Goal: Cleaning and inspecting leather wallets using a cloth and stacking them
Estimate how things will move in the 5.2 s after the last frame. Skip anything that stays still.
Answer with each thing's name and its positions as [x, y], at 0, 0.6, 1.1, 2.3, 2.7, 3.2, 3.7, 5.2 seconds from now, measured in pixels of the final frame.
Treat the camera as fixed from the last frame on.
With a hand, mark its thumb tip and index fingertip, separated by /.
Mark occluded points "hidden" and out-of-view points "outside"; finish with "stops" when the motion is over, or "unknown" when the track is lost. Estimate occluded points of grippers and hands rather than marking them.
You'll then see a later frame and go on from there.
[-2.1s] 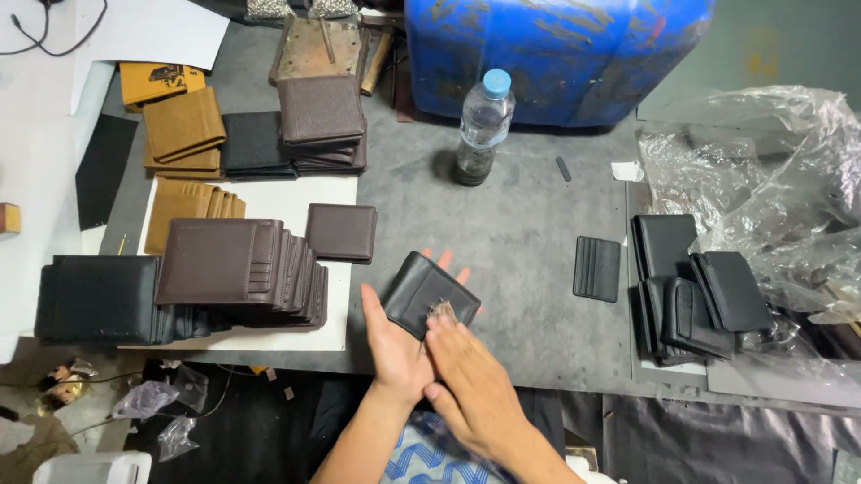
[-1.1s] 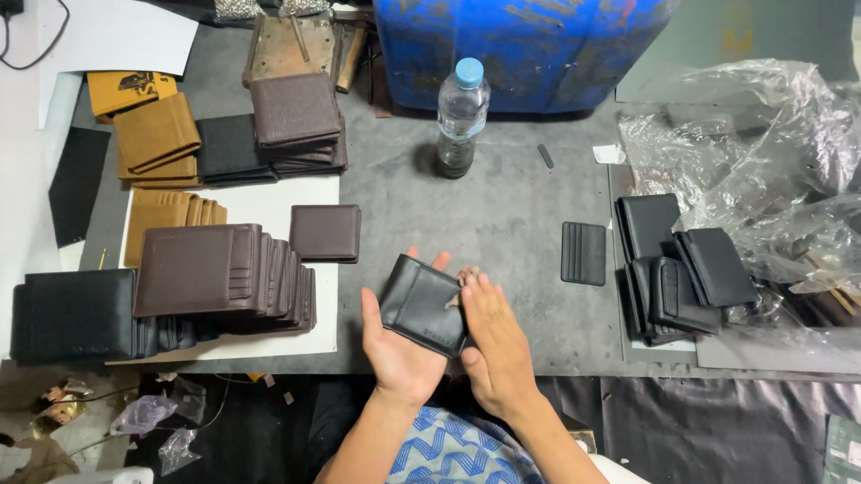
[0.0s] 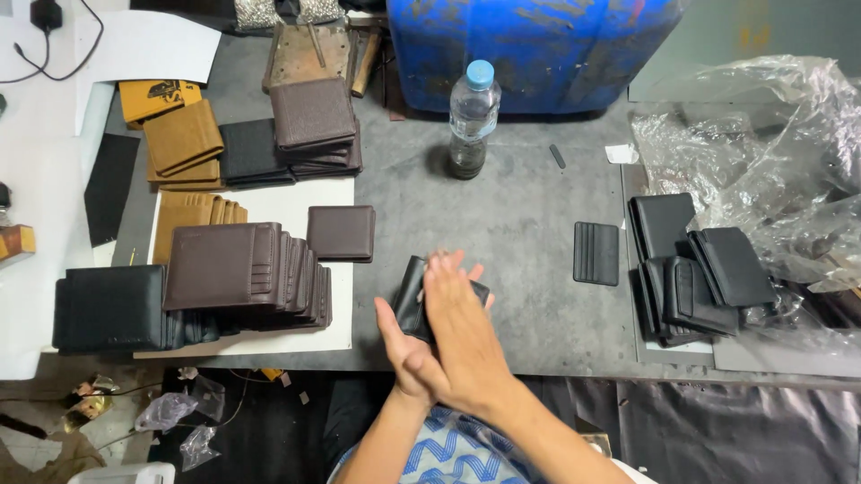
black leather bifold wallet: [420, 298] [422, 301] [419, 292] [475, 311] [446, 297] [435, 294] stops
small beige cloth: hidden [450, 257] [432, 322] [494, 254] [499, 286] [479, 292] [478, 316] [513, 316]
left hand: [375, 301]/[436, 255] [370, 298]/[427, 251] [352, 292]/[383, 244] [428, 266]/[492, 268] [385, 265]/[448, 250] [374, 272]/[439, 253] [377, 280]/[442, 264] [364, 270]/[443, 255]
right hand: [405, 374]/[414, 297] [420, 357]/[440, 282] [441, 370]/[434, 342] [488, 256]/[495, 238] [519, 291]/[515, 283] [488, 328]/[470, 310] [488, 321]/[479, 322] [521, 300]/[515, 292]

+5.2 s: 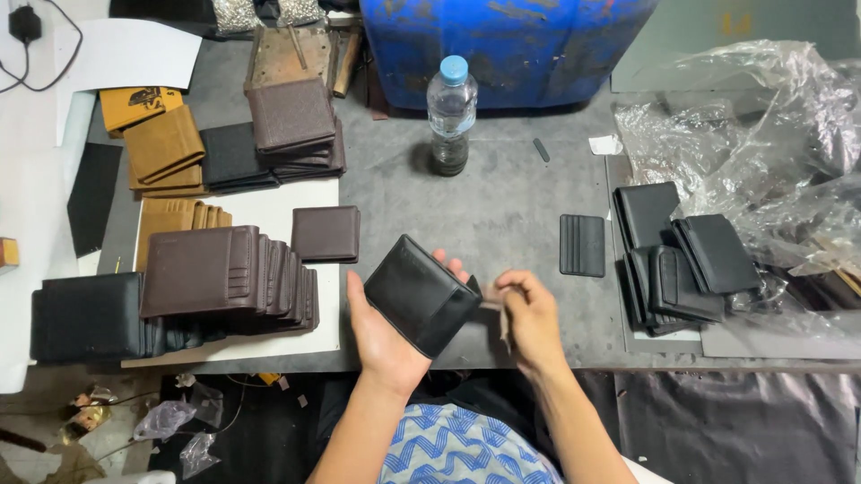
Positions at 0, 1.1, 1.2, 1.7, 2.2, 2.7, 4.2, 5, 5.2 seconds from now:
black leather bifold wallet: [421, 296] [424, 277] [424, 281] [443, 286] [429, 283] [431, 282] [466, 286] stops
small beige cloth: [499, 311] [499, 320] [520, 320] [486, 308] [463, 296] [481, 284] [567, 218] [545, 275] [543, 276]
clear plastic bottle with blue cap: [451, 117] [451, 117] [451, 117] [451, 117] [451, 117] [451, 117] [470, 226] [470, 245] [473, 242]
left hand: [345, 271]/[424, 253] [398, 275]/[402, 297] [406, 282]/[407, 288] [421, 293]/[414, 283] [380, 292]/[384, 282] [383, 303]/[366, 289] [471, 256]/[489, 199] [473, 248]/[515, 224] [474, 241]/[516, 222]
right hand: [506, 295]/[500, 286] [511, 322]/[507, 310] [534, 308]/[532, 296] [493, 313]/[492, 300] [476, 301]/[465, 295] [492, 283]/[490, 270] [562, 221]/[574, 208] [554, 264]/[565, 248] [554, 263]/[564, 249]

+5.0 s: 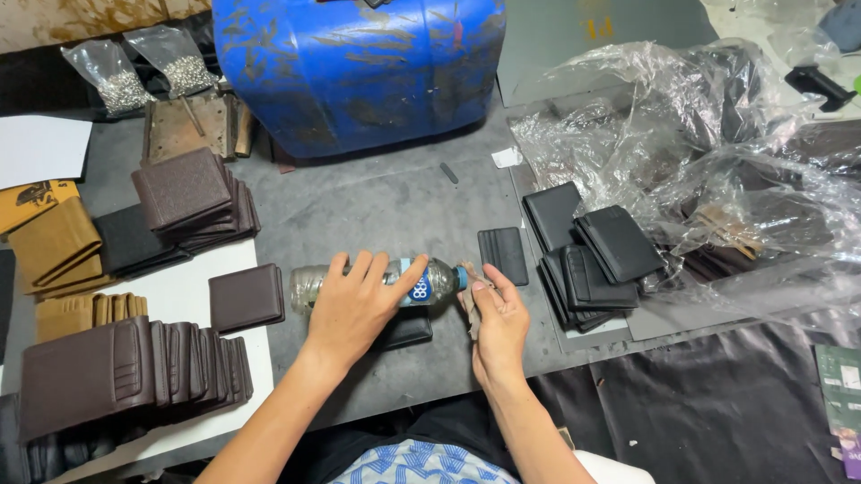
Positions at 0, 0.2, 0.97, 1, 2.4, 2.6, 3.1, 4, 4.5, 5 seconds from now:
black leather bifold wallet: [405, 327] [405, 327] [405, 327] [405, 327] [358, 330] [377, 339] [367, 324] [379, 324] stops
small beige cloth: [470, 296] [469, 297] [476, 275] [475, 275] [427, 338] [447, 328] [414, 342] [408, 273] [391, 271] [396, 266]
clear plastic bottle with blue cap: [382, 285] [383, 282] [390, 233] [384, 222] [342, 166] stops
left hand: [392, 285]/[423, 255] [390, 278]/[423, 253] [386, 259]/[379, 204] [386, 248]/[370, 191] [323, 315]/[336, 324] [342, 319]/[351, 337] [352, 292]/[310, 281] [376, 304]/[365, 272] stops
right hand: [474, 284]/[485, 266] [475, 283]/[485, 266] [484, 267]/[483, 253] [483, 267]/[482, 253] [425, 335]/[426, 315] [452, 323]/[454, 305] [423, 344]/[423, 324] [419, 276]/[411, 262] [399, 275]/[391, 275] [411, 269]/[401, 264]

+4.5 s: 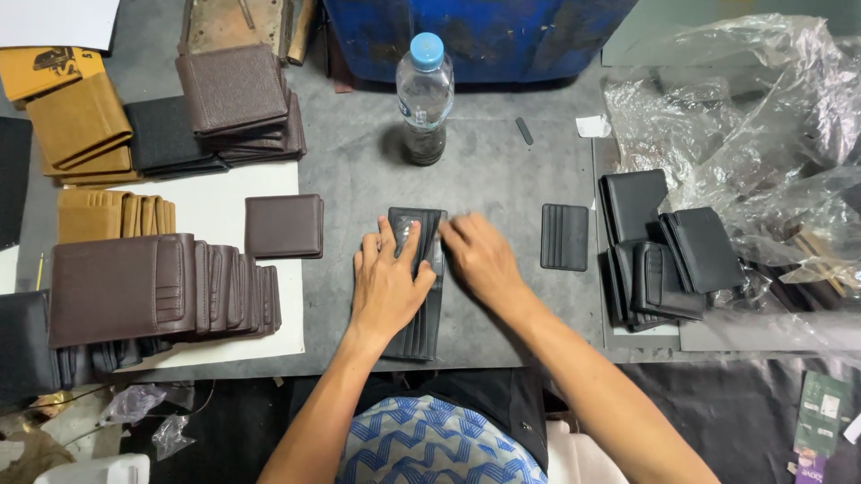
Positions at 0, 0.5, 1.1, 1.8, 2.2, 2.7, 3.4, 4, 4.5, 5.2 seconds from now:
small beige cloth: [443, 229] [450, 225] [439, 242] [439, 222] [440, 283] [435, 293] [439, 274] [441, 346] [439, 286] [442, 255]
left hand: [425, 265]/[416, 226] [424, 264]/[415, 224] [426, 265]/[417, 226] [426, 266]/[415, 225] [427, 270]/[414, 226] [422, 270]/[403, 227] [422, 273]/[405, 232] [416, 274]/[399, 235] [423, 275]/[406, 235] [434, 273]/[413, 230]
right hand: [450, 235]/[442, 233] [464, 231]/[455, 223] [446, 258]/[433, 245] [448, 227]/[444, 224] [446, 296]/[440, 292] [445, 313]/[436, 309] [448, 295]/[435, 287] [455, 349]/[447, 347] [444, 303]/[439, 299] [453, 226]/[456, 227]

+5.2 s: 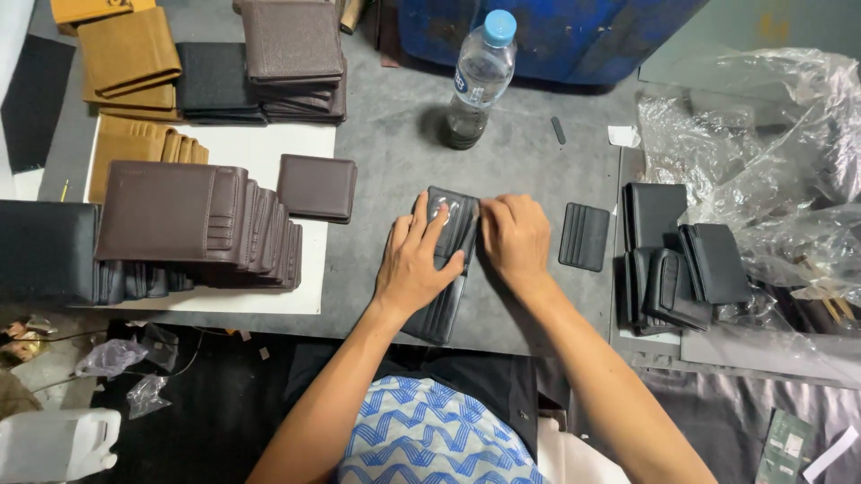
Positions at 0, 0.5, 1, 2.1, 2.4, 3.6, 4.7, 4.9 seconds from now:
black leather bifold wallet: [444, 265] [444, 265] [447, 264] [449, 258] [447, 257] [458, 262] [451, 251] [452, 246]
small beige cloth: [468, 239] [474, 218] hidden hidden hidden [493, 226] [466, 252] [474, 249]
left hand: [459, 255]/[445, 210] [449, 249]/[439, 207] [444, 248]/[439, 208] [458, 249]/[441, 204] [455, 245]/[440, 202] [447, 235]/[426, 195] [438, 245]/[430, 260] [441, 245]/[434, 261]
right hand: [483, 213]/[486, 213] [478, 222]/[478, 220] [461, 241]/[458, 236] [450, 319]/[461, 326] [459, 267]/[464, 267] [495, 234]/[498, 228] [466, 274]/[465, 253] [487, 275]/[481, 252]

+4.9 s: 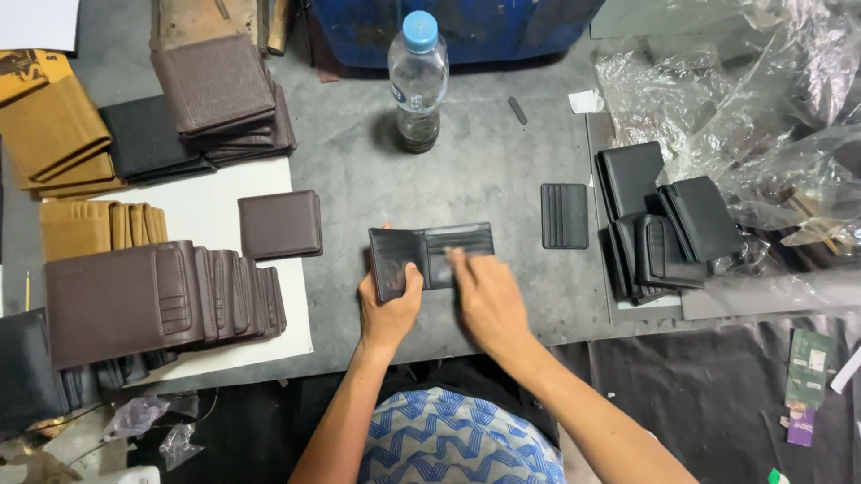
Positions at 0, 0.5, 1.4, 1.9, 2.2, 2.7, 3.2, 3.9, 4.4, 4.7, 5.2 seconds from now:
black leather bifold wallet: [426, 258] [419, 259] [407, 265] [405, 258] [407, 263] [414, 263] [414, 260] [418, 259] [419, 262] [399, 294] [435, 367]
small beige cloth: [452, 253] [411, 251] [429, 245] [437, 254] [442, 259] [450, 267] [435, 255] [419, 282] [419, 299] [524, 291] [428, 248]
left hand: [415, 259]/[411, 278] [403, 267]/[388, 246] [398, 255]/[400, 258] [399, 260]/[401, 262] [400, 264]/[392, 246] [399, 262]/[398, 256] [402, 264]/[399, 253] [399, 257]/[395, 253] [399, 255]/[400, 259] [371, 283]/[380, 237] [360, 280]/[422, 272]
right hand: [471, 277]/[460, 255] [423, 271]/[415, 254] [440, 255]/[430, 243] [425, 249]/[413, 239] [452, 245]/[442, 234] [467, 283]/[455, 266] [460, 267]/[446, 255] [421, 281]/[418, 279] [422, 308]/[419, 305] [528, 304]/[521, 288] [432, 272]/[423, 266]

